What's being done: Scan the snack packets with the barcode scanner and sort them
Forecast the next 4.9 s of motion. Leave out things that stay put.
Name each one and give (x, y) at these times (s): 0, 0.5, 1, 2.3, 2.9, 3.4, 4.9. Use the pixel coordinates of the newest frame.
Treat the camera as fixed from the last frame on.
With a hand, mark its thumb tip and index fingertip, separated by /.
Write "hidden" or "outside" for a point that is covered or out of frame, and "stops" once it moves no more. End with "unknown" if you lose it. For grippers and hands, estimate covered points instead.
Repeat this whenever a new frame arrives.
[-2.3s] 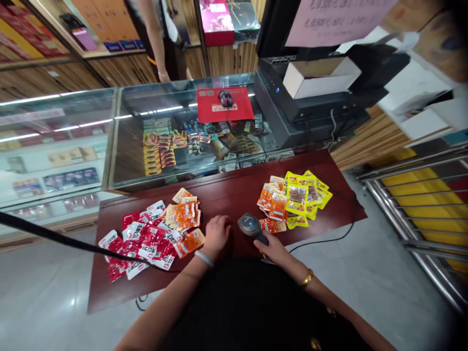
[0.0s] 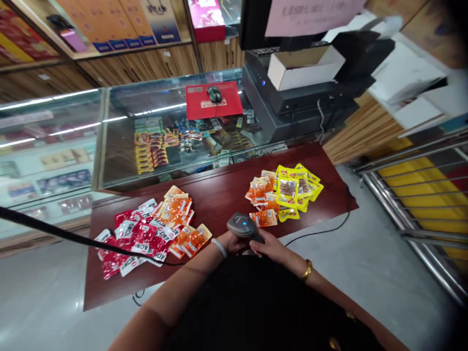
gray barcode scanner: (243, 227) (261, 231) (271, 227) (236, 230) (253, 221) (274, 218) (266, 218)
orange snack packet: hidden hidden hidden (216, 224) (197, 225) (197, 225) hidden
orange snack packet: hidden hidden hidden hidden (255, 195) (259, 190) (205, 221)
left hand: (259, 227)/(262, 237) (275, 245)/(274, 239) (283, 246)/(284, 242) (215, 234)/(206, 228) (233, 216)/(229, 209) (259, 198)/(250, 193) (253, 198)/(244, 190)
right hand: (251, 243)/(247, 237) (269, 248)/(260, 237) (282, 243)/(271, 242) (243, 244)/(240, 235) (257, 235)/(255, 229) (277, 232)/(274, 227) (269, 231)/(266, 226)

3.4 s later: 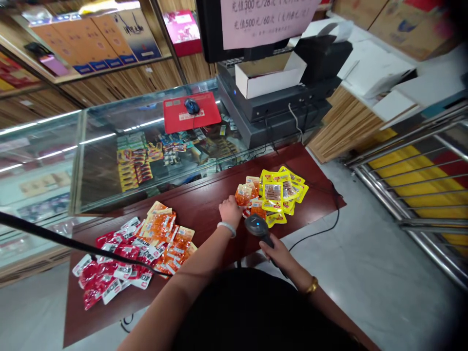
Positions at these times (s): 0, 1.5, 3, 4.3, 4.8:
gray barcode scanner: (257, 227) (249, 227) (243, 230) (218, 232) (214, 238)
orange snack packet: (243, 198) (189, 236) hidden hidden hidden
orange snack packet: hidden (240, 197) (182, 237) hidden hidden
orange snack packet: hidden hidden (244, 211) (207, 225) (165, 235)
left hand: (244, 206)/(234, 202) (238, 207)/(228, 199) (219, 226)/(216, 219) (208, 239)/(201, 236) (177, 240)/(159, 239)
right hand: (259, 242)/(258, 235) (251, 241)/(251, 235) (246, 246)/(246, 238) (222, 248)/(224, 241) (220, 253)/(222, 246)

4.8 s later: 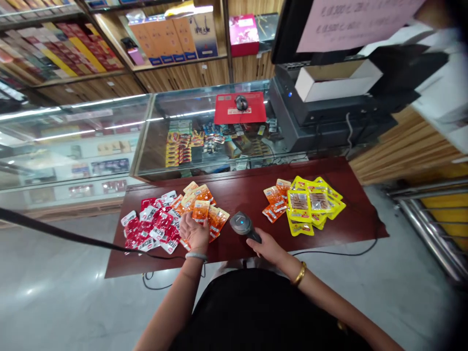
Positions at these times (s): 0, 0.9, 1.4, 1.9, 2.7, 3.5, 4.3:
gray barcode scanner: (243, 225) (285, 221) (239, 220) (228, 225) (295, 229) (234, 220) (252, 218)
orange snack packet: (273, 195) (273, 195) (231, 203) (190, 210) (198, 208) hidden hidden
orange snack packet: (273, 212) (273, 212) (273, 212) (273, 212) (281, 206) (193, 212) (193, 207)
left hand: (207, 218)/(194, 212) (266, 193)/(264, 192) (224, 202)/(226, 204) (179, 215)/(179, 214) (277, 213)/(273, 204) (212, 224)/(203, 221) (218, 217)/(209, 210)
right hand: (248, 240)/(247, 235) (288, 235)/(285, 231) (243, 235)/(243, 229) (232, 241)/(233, 235) (296, 243)/(294, 243) (237, 235)/(239, 231) (253, 234)/(254, 232)

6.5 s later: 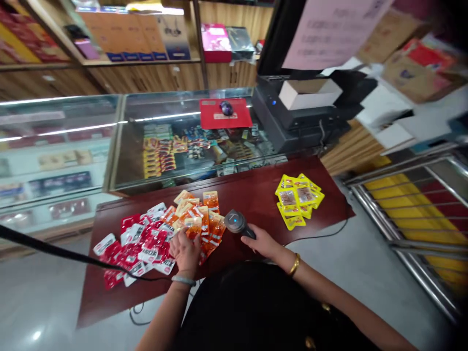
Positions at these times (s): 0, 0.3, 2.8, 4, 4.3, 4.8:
gray barcode scanner: (236, 222) (268, 216) (295, 204) (274, 200) (292, 200) (294, 204)
yellow snack packet: (291, 210) (291, 210) (285, 216) (225, 203) stops
yellow snack packet: (287, 199) (287, 199) (287, 199) (287, 199) (287, 199) (277, 194)
left hand: (198, 235)/(187, 229) (236, 218)/(233, 211) (279, 209)/(279, 206) (250, 190)/(246, 184) (279, 189)/(277, 187) (278, 191)/(275, 190)
right hand: (242, 238)/(241, 230) (272, 230)/(271, 227) (300, 214)/(295, 216) (281, 211)/(277, 211) (297, 211)/(292, 211) (299, 214)/(294, 215)

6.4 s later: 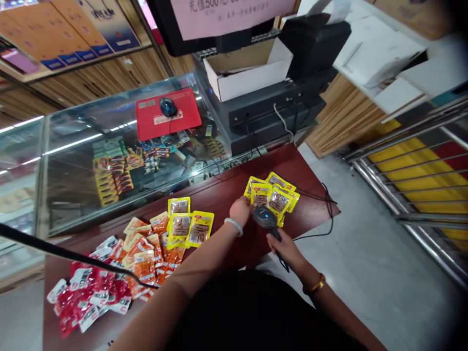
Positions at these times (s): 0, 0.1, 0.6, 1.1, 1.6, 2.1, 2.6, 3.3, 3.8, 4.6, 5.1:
gray barcode scanner: (265, 217) (269, 218) (261, 230) (272, 228) (237, 239) (225, 241) (239, 230) (262, 212) (218, 228) (270, 219) (277, 220)
yellow snack packet: (260, 196) (261, 196) (262, 201) (264, 199) (222, 214) (187, 238) (179, 239) (179, 239) hidden hidden hidden
yellow snack packet: (252, 186) (252, 186) (252, 186) (252, 186) (252, 186) (252, 186) (252, 186) (242, 198) (197, 225) (178, 235) (178, 235)
yellow snack packet: (279, 201) (279, 201) (279, 201) (279, 201) (279, 201) (279, 201) (279, 201) (279, 201) (279, 201) (279, 201) (267, 205)
left hand: (255, 205)/(250, 201) (258, 205)/(251, 200) (252, 206)/(251, 211) (262, 203)/(261, 206) (222, 220)/(223, 222) (213, 238)/(213, 221) (219, 224)/(217, 210) (242, 204)/(234, 199) (197, 232)/(186, 230) (256, 208)/(259, 200) (259, 212)/(255, 207)
right hand: (267, 234)/(267, 232) (270, 233)/(270, 234) (265, 246)/(265, 242) (274, 246)/(275, 245) (243, 257)/(242, 246) (231, 258)/(230, 246) (244, 247)/(243, 236) (265, 227)/(264, 223) (223, 243)/(225, 236) (273, 235)/(271, 232) (279, 236)/(279, 234)

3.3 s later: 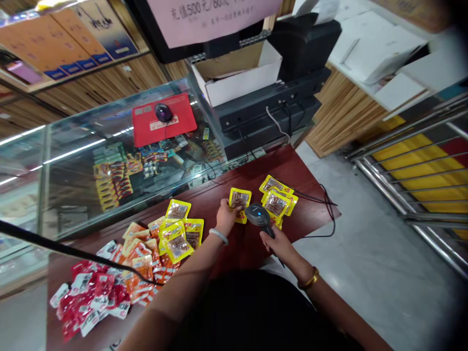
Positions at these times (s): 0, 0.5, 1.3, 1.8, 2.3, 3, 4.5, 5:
gray barcode scanner: (258, 216) (213, 233) (266, 223) (274, 224) (225, 230) (214, 236) (228, 236) (228, 237)
yellow snack packet: (239, 202) (193, 230) (175, 239) (175, 239) (175, 239) hidden hidden hidden
yellow snack packet: (275, 205) (275, 205) (275, 205) (264, 208) (210, 227) (173, 231) (184, 224) (184, 224)
yellow snack packet: hidden (256, 224) (256, 224) (256, 224) (256, 224) (256, 224) hidden (162, 236)
left hand: (239, 207)/(231, 202) (193, 237)/(183, 235) (253, 211)/(255, 204) (256, 215)/(252, 211) (212, 235)/(205, 234) (175, 237)/(160, 236) unknown
right hand: (260, 232)/(260, 228) (218, 249)/(221, 241) (268, 240)/(268, 236) (275, 241)/(275, 238) (228, 248)/(232, 241) (219, 254)/(222, 246) (234, 254)/(235, 244) (234, 255)/(235, 245)

